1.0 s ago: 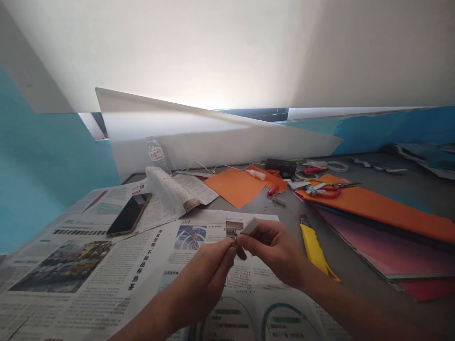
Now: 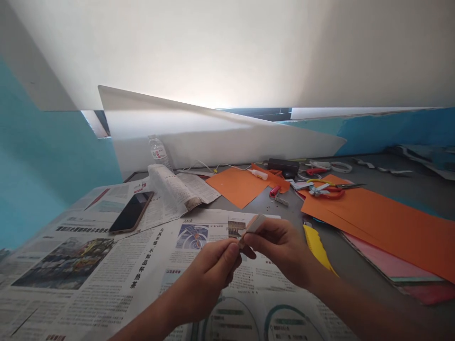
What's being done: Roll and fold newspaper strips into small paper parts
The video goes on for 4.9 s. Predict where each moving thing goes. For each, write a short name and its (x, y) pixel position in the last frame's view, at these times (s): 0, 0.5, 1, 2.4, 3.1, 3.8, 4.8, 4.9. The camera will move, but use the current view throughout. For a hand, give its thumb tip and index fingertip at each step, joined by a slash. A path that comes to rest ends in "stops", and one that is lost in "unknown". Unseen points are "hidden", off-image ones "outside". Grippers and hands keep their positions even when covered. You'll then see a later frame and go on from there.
folded newspaper strip: (246, 235) (249, 230) (251, 229) (232, 237) (237, 224) (228, 229) (234, 230) (235, 225)
left hand: (241, 241)/(249, 267) (240, 243)/(247, 263) (240, 244)/(245, 267) (243, 227)/(252, 240) (238, 209)/(248, 211) (229, 210)/(229, 202) (242, 223)/(240, 228) (244, 224)/(238, 229)
right hand: (240, 238)/(248, 250) (246, 228)/(251, 238) (248, 225)/(256, 237) (231, 270)/(243, 272) (244, 239)/(231, 238) (237, 255)/(230, 253) (245, 232)/(231, 234) (243, 236)/(233, 236)

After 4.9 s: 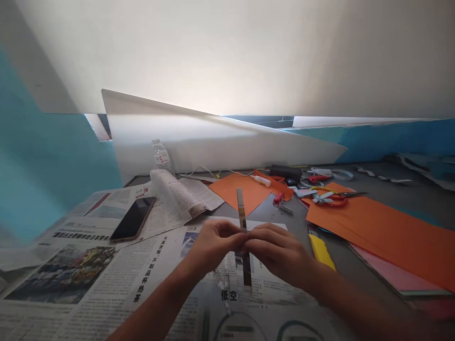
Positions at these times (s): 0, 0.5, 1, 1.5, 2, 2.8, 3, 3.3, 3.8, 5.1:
folded newspaper strip: (244, 237) (251, 243) (246, 231) (245, 233) (241, 233) (248, 237) (248, 235) (257, 242) (258, 245) (255, 232)
left hand: (254, 236)/(247, 240) (259, 238)/(257, 244) (257, 237)/(253, 234) (255, 232)/(254, 236) (250, 229)/(254, 237) (251, 247)/(261, 259) (252, 245)/(259, 257) (260, 252)/(259, 269) (257, 249)/(256, 268) (246, 243)/(246, 232)
right hand: (253, 248)/(243, 249) (259, 246)/(254, 244) (251, 241)/(248, 245) (251, 245)/(248, 250) (245, 247)/(245, 257) (244, 249)/(248, 258) (244, 248)/(254, 262) (260, 244)/(256, 241) (259, 248)/(255, 244) (277, 232)/(275, 228)

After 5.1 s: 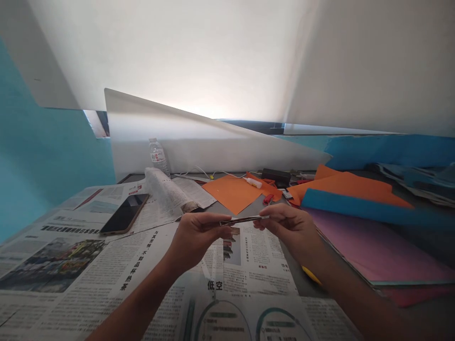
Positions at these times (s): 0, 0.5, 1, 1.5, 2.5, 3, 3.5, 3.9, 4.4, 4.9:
folded newspaper strip: (242, 220) (244, 218) (241, 216) (235, 222) (230, 233) (228, 232) (240, 245) (248, 231) (244, 236) (236, 223)
left hand: (233, 230)/(233, 219) (231, 225)/(234, 219) (233, 222)/(232, 212) (228, 220)/(227, 211) (228, 225)/(229, 216) (224, 218)/(229, 215) (240, 247)/(246, 257) (237, 235)/(240, 239) (245, 230)/(240, 219) (252, 235)/(243, 227)
right hand: (261, 220)/(260, 217) (257, 220)/(257, 215) (261, 220)/(258, 219) (260, 233)/(250, 234) (248, 253)/(233, 252) (242, 249)/(231, 253) (239, 236)/(242, 243) (239, 238)/(241, 248) (250, 244)/(239, 242) (240, 236)/(236, 239)

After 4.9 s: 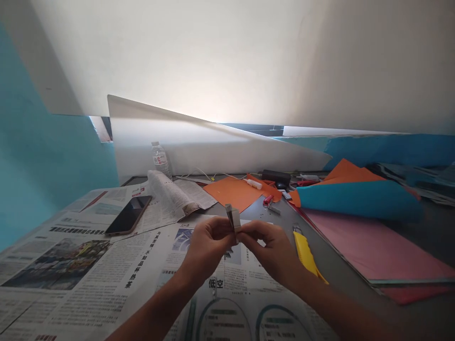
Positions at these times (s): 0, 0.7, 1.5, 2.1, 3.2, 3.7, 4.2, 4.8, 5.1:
folded newspaper strip: (235, 223) (240, 220) (245, 221) (242, 223) (239, 227) (239, 236) (231, 227) (232, 236) (235, 227)
left hand: (249, 234)/(242, 226) (246, 231)/(250, 227) (236, 230)/(236, 221) (229, 230)/(229, 223) (229, 229)/(232, 227) (232, 238)/(235, 239) (217, 229)/(219, 231) (229, 239)/(224, 246) (238, 231)/(231, 219)
right hand: (239, 235)/(235, 238) (234, 232)/(244, 242) (257, 219)/(256, 222) (258, 225)/(258, 227) (250, 228)/(249, 231) (246, 238)/(246, 248) (247, 233)/(244, 221) (245, 237)/(238, 240) (246, 235)/(239, 233)

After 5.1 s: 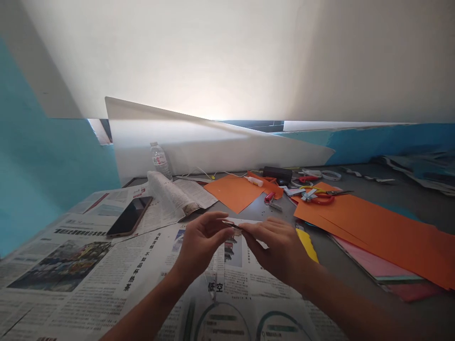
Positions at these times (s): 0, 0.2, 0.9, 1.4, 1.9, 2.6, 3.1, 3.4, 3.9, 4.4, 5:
folded newspaper strip: (233, 225) (228, 225) (234, 227) (240, 226) (245, 229) (243, 233) (245, 249) (252, 267) (241, 267) (240, 264) (240, 267)
left hand: (235, 230)/(229, 218) (241, 228)/(237, 224) (238, 230)/(238, 224) (233, 243)/(244, 242) (241, 244)/(246, 256) (236, 248)/(232, 264) (238, 258)/(227, 279) (239, 279)/(230, 306) (240, 275)/(224, 299) (240, 272)/(227, 296) (234, 277)/(222, 295)
right hand: (244, 234)/(237, 231) (242, 235)/(231, 227) (239, 232)/(234, 227) (248, 217)/(250, 217) (241, 227)/(248, 237) (240, 225)/(244, 233) (266, 236)/(243, 247) (271, 244)/(254, 272) (242, 247)/(253, 267) (237, 248)/(250, 267) (237, 260)/(253, 270)

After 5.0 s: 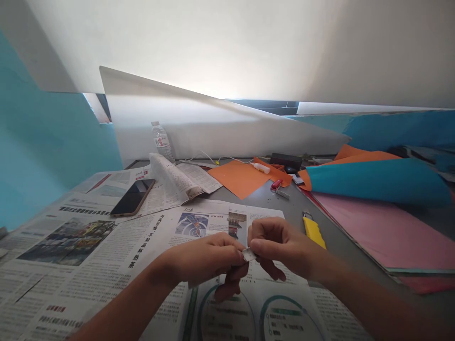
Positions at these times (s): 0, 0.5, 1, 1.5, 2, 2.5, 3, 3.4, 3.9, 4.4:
folded newspaper strip: (249, 254) (249, 254) (249, 257) (248, 262) (248, 265) (248, 258) (250, 232) (248, 234) (251, 234) (249, 243)
left hand: (242, 263)/(230, 281) (240, 267)/(229, 283) (242, 266)/(225, 280) (239, 273)/(219, 279) (239, 276)/(219, 281) (252, 268)/(221, 284) (247, 240)/(251, 263) (243, 244)/(224, 258) (253, 228)/(251, 251) (253, 239)/(241, 264)
right hand: (247, 246)/(262, 257) (252, 244)/(262, 261) (250, 253)/(261, 261) (251, 261)/(263, 268) (252, 268)/(266, 272) (250, 263)/(260, 265) (251, 233)/(247, 225) (250, 236)/(248, 235) (252, 232)/(247, 231) (250, 241)/(253, 241)

